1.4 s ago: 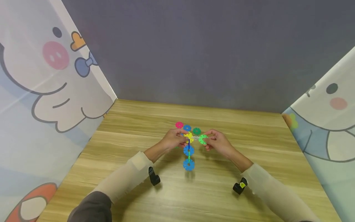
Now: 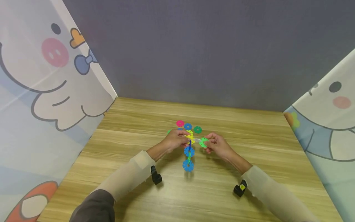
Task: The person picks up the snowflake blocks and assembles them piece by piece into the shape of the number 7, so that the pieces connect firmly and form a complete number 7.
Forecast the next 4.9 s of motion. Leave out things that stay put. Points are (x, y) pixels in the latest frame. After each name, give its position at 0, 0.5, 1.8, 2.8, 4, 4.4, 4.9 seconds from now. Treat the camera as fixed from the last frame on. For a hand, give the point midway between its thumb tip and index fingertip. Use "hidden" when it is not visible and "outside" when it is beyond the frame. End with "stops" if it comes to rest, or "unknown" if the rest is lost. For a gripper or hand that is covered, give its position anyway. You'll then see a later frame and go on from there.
left hand: (190, 140) (189, 138) (191, 139) (197, 142) stops

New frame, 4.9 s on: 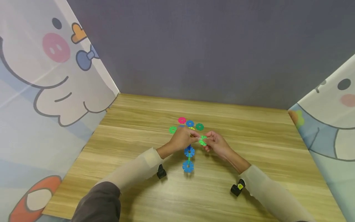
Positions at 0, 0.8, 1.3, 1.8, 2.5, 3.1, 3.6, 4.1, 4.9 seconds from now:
multicolored snowflake block assembly: (189, 151) (185, 153) (180, 153) (177, 154) (177, 155) (178, 154) (179, 154) (179, 155) (176, 159)
light green snowflake block: (203, 141) (198, 142) (193, 142) (191, 144) (191, 143) (191, 142) (193, 143) (193, 143) (192, 148)
dark green snowflake block: (200, 126) (200, 126) (200, 126) (200, 126) (202, 128) (203, 139) (200, 143) (199, 143) (198, 148)
left hand: (200, 141) (203, 144) (195, 145) (192, 146) (193, 146) (193, 146) (194, 145) (194, 146) (192, 154)
right hand: (204, 140) (200, 142) (200, 135) (200, 126) (204, 129) (204, 142) (201, 146) (201, 147) (199, 153)

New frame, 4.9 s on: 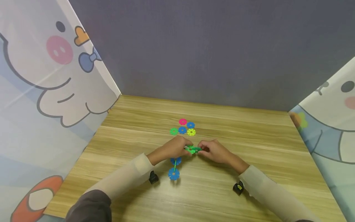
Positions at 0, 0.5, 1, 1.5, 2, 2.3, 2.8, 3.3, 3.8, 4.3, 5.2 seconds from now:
multicolored snowflake block assembly: (176, 160) (170, 164) (166, 166) (167, 164) (167, 164) (168, 163) (169, 162) (169, 161) (170, 160) (172, 159) (173, 159)
light green snowflake block: (192, 149) (184, 154) (181, 154) (181, 153) (182, 153) (182, 152) (184, 151) (183, 149) (185, 148) (186, 148) (188, 146)
dark green snowflake block: (197, 149) (191, 154) (187, 155) (188, 154) (189, 153) (189, 152) (191, 152) (190, 150) (191, 148) (193, 147) (193, 146)
light green snowflake block: hidden (178, 140) (178, 140) (178, 140) (179, 140) (182, 139) (191, 142) (196, 146) stops
left hand: (192, 155) (186, 158) (181, 160) (182, 157) (183, 157) (184, 155) (185, 155) (184, 153) (186, 152) (188, 151) (189, 149)
right hand: (199, 154) (195, 146) (183, 142) (178, 141) (179, 142) (185, 140) (192, 143) (197, 147) stops

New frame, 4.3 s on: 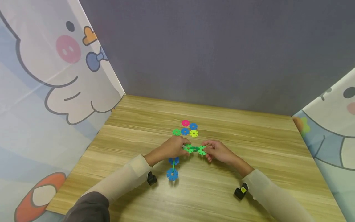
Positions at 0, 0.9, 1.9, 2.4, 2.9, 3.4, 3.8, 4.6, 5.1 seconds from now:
multicolored snowflake block assembly: (175, 160) (176, 160) (169, 158) stops
dark green snowflake block: (196, 149) (196, 147) (192, 148) (189, 148) stops
light green snowflake block: (202, 150) (201, 149) (196, 149) (193, 149) stops
yellow snowflake block: (194, 133) (194, 133) (194, 133) (194, 133) (194, 133) (194, 133) (196, 134) (199, 143) (201, 146)
left hand: (190, 152) (192, 150) (197, 152) (194, 153) stops
right hand: (202, 150) (201, 149) (196, 152) (196, 149) (198, 136) (195, 135) (197, 135) (201, 145) (202, 149)

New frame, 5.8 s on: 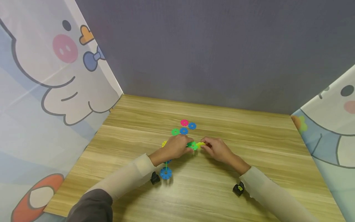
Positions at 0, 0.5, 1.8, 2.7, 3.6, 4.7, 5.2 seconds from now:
blue snowflake block: (192, 126) (192, 126) (192, 126) (192, 126) (193, 127) (202, 135) (204, 140)
right hand: (201, 149) (201, 149) (199, 148) (196, 127) (193, 127) (203, 135) (204, 139)

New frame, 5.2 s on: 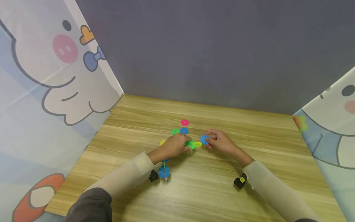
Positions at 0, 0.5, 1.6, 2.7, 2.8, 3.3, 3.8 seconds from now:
multicolored snowflake block assembly: (168, 158) (167, 158) (169, 159) (167, 157) (167, 157) (165, 164) (162, 167)
yellow snowflake block: (198, 144) (198, 143) (200, 142) (198, 141) (198, 141) (194, 145) (190, 146)
blue snowflake block: (205, 140) (206, 143) (206, 143) (204, 143) (203, 143) (198, 146) (194, 146)
right hand: (205, 139) (206, 143) (205, 143) (203, 143) (203, 142) (198, 145) (194, 146)

